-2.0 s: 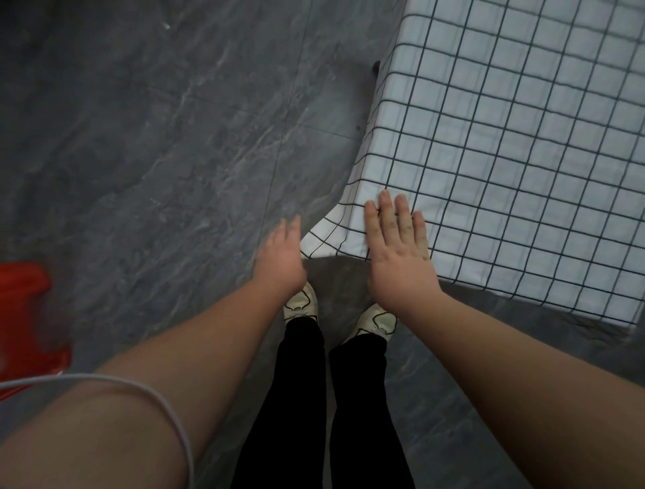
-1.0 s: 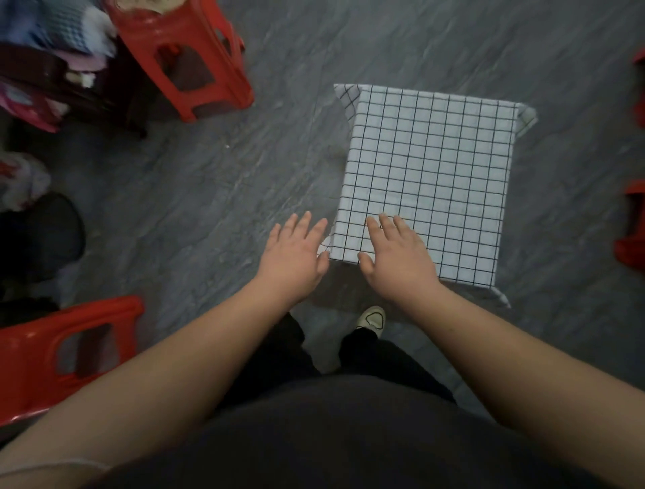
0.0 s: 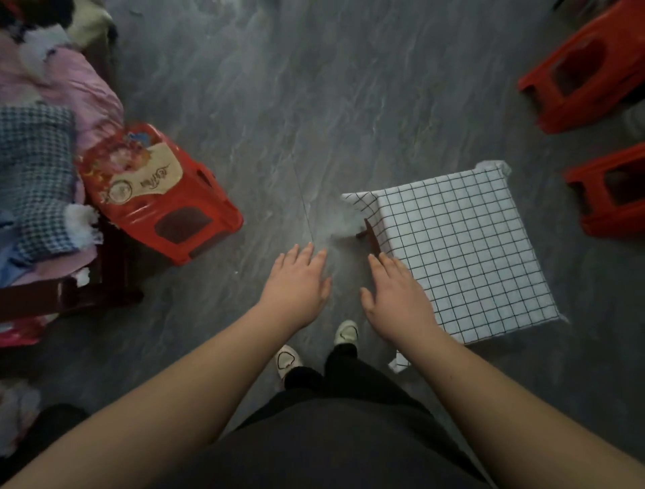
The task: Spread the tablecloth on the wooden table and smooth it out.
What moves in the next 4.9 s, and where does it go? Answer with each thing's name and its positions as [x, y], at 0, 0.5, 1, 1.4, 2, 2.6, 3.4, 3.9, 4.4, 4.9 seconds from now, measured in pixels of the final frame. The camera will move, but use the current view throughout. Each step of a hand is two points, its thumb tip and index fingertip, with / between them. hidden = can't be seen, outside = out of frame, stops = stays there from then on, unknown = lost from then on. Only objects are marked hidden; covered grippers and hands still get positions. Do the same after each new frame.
white checked tablecloth: [459, 257] [459, 257] [459, 257] [465, 250] [464, 245] [463, 239] [466, 256] [466, 256] [466, 256] [449, 255]
left hand: [330, 275]/[322, 243] [363, 193]/[368, 174] [369, 196]/[376, 184] [376, 198]/[382, 196] [375, 194]/[376, 200] [370, 189]/[381, 184] [452, 181]/[463, 173] [490, 171]/[501, 164] [485, 159]/[503, 174] [488, 167]/[488, 178]
right hand: [362, 284]/[375, 250] [397, 205]/[404, 186] [389, 204]/[398, 191] [382, 204]/[391, 189] [383, 203]/[391, 190] [389, 197]/[399, 180] [464, 202]/[481, 199] [497, 196]/[515, 196] [485, 181]/[502, 187] [477, 178]/[493, 186]

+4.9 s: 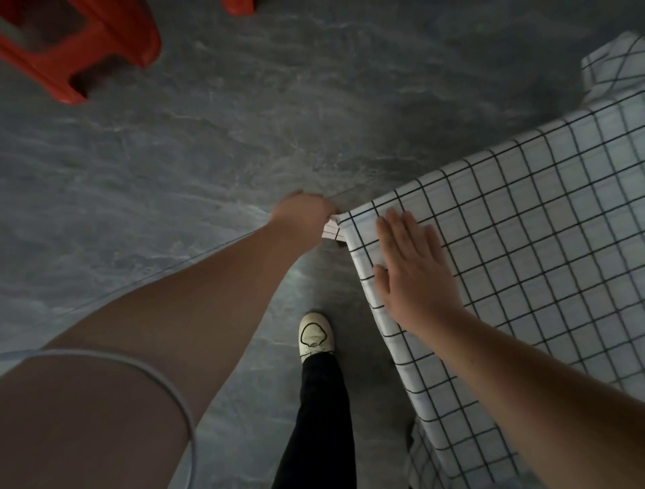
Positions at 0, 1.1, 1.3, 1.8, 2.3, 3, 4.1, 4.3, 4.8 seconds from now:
white checked tablecloth: [544, 297] [526, 293] [530, 293] [542, 288] [557, 284] stops
left hand: [319, 216]/[336, 208] [291, 225]/[300, 227] [284, 224]/[287, 224] [276, 242]/[277, 193] [375, 277]/[396, 231] [440, 345]/[460, 300] [422, 245]/[456, 213] [428, 248]/[459, 216] [530, 205]/[576, 175]
right hand: [379, 266]/[387, 222] [377, 263]/[388, 220] [378, 265]/[389, 220] [378, 268]/[385, 216] [434, 333]/[467, 284] [488, 464]/[547, 450] [503, 415]/[552, 421] [509, 422]/[552, 420] [598, 389]/outside

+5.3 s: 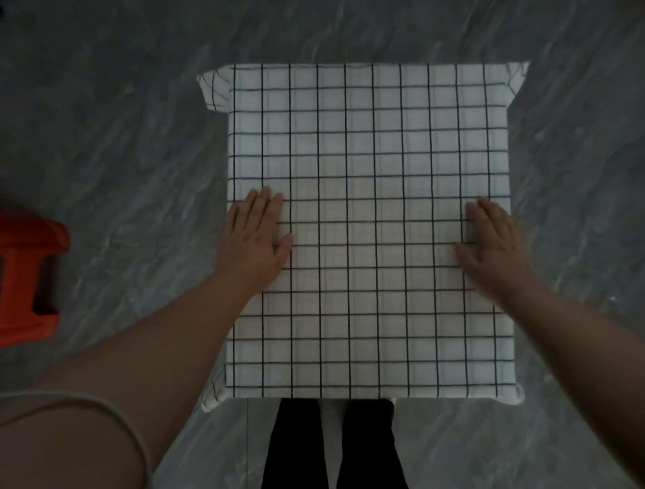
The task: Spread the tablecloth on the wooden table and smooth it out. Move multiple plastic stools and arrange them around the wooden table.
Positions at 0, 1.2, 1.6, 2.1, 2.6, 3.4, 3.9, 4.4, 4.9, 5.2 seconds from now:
left hand: [287, 233]/[275, 194] [312, 119]/[310, 82] [296, 101]/[297, 68] [268, 106]/[260, 70] [265, 247]/[252, 187] unknown
right hand: [457, 242]/[472, 204] [407, 117]/[412, 73] [415, 103]/[424, 72] [425, 114]/[445, 76] [382, 240]/[391, 180] unknown

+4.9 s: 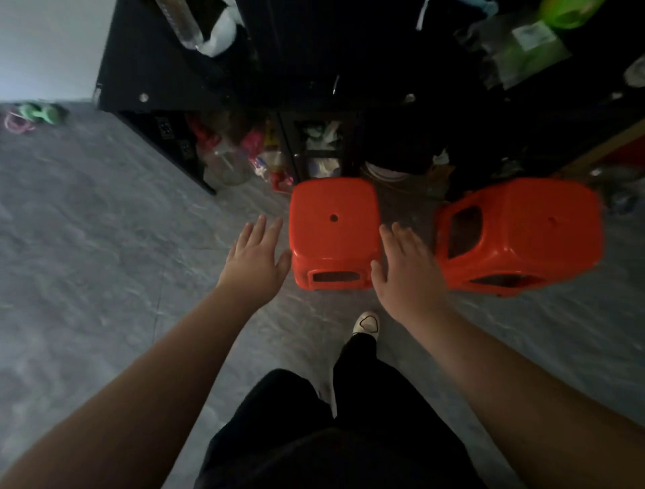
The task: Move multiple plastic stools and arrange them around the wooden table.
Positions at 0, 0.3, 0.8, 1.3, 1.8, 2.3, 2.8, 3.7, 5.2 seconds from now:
plain red plastic stool: [335, 228] [335, 228] [348, 246] [353, 254] [380, 330] outside outside outside outside
left hand: [288, 249]/[274, 216] [300, 227]/[285, 205] [309, 217]/[292, 212] [288, 208]/[273, 191] [311, 303]/[317, 249] outside outside outside outside
right hand: [374, 260]/[386, 224] [363, 230]/[377, 207] [351, 219]/[378, 203] [351, 232]/[394, 219] [366, 418]/[446, 456] outside outside outside outside

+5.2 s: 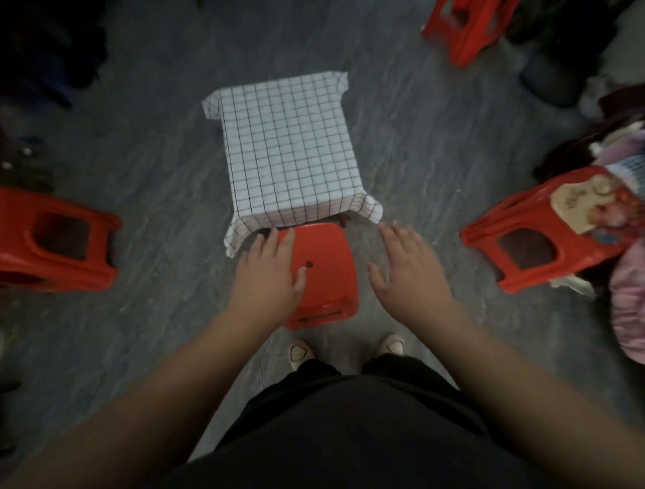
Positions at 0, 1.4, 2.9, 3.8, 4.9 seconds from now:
red stool with floral seat: [564, 227] [564, 227] [598, 189] [478, 98] [391, 158]
left hand: [304, 265]/[287, 227] outside outside/[626, 120] [506, 40]/[470, 42] [384, 116]/[361, 118]
right hand: [372, 265]/[385, 226] outside outside [570, 46]/[583, 18] [422, 120]/[433, 106]

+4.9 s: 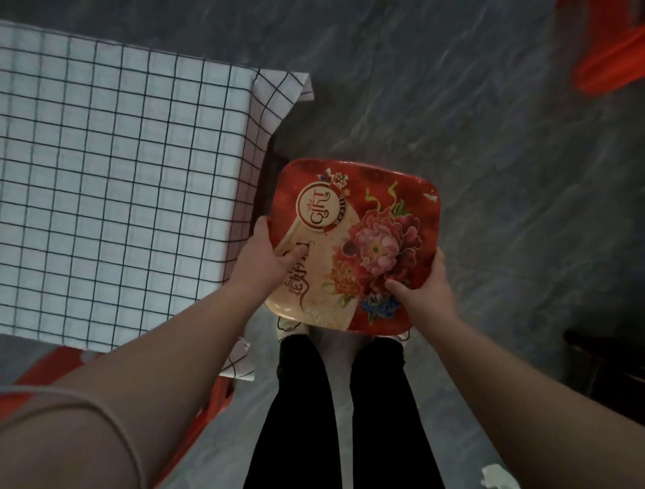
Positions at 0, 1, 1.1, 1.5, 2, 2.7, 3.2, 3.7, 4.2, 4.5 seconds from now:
red stool with floral seat: [350, 248] [320, 219] stops
plain red plastic stool: [610, 45] [610, 45] [610, 45] [610, 45] [610, 45] [610, 45] [610, 45] outside outside outside

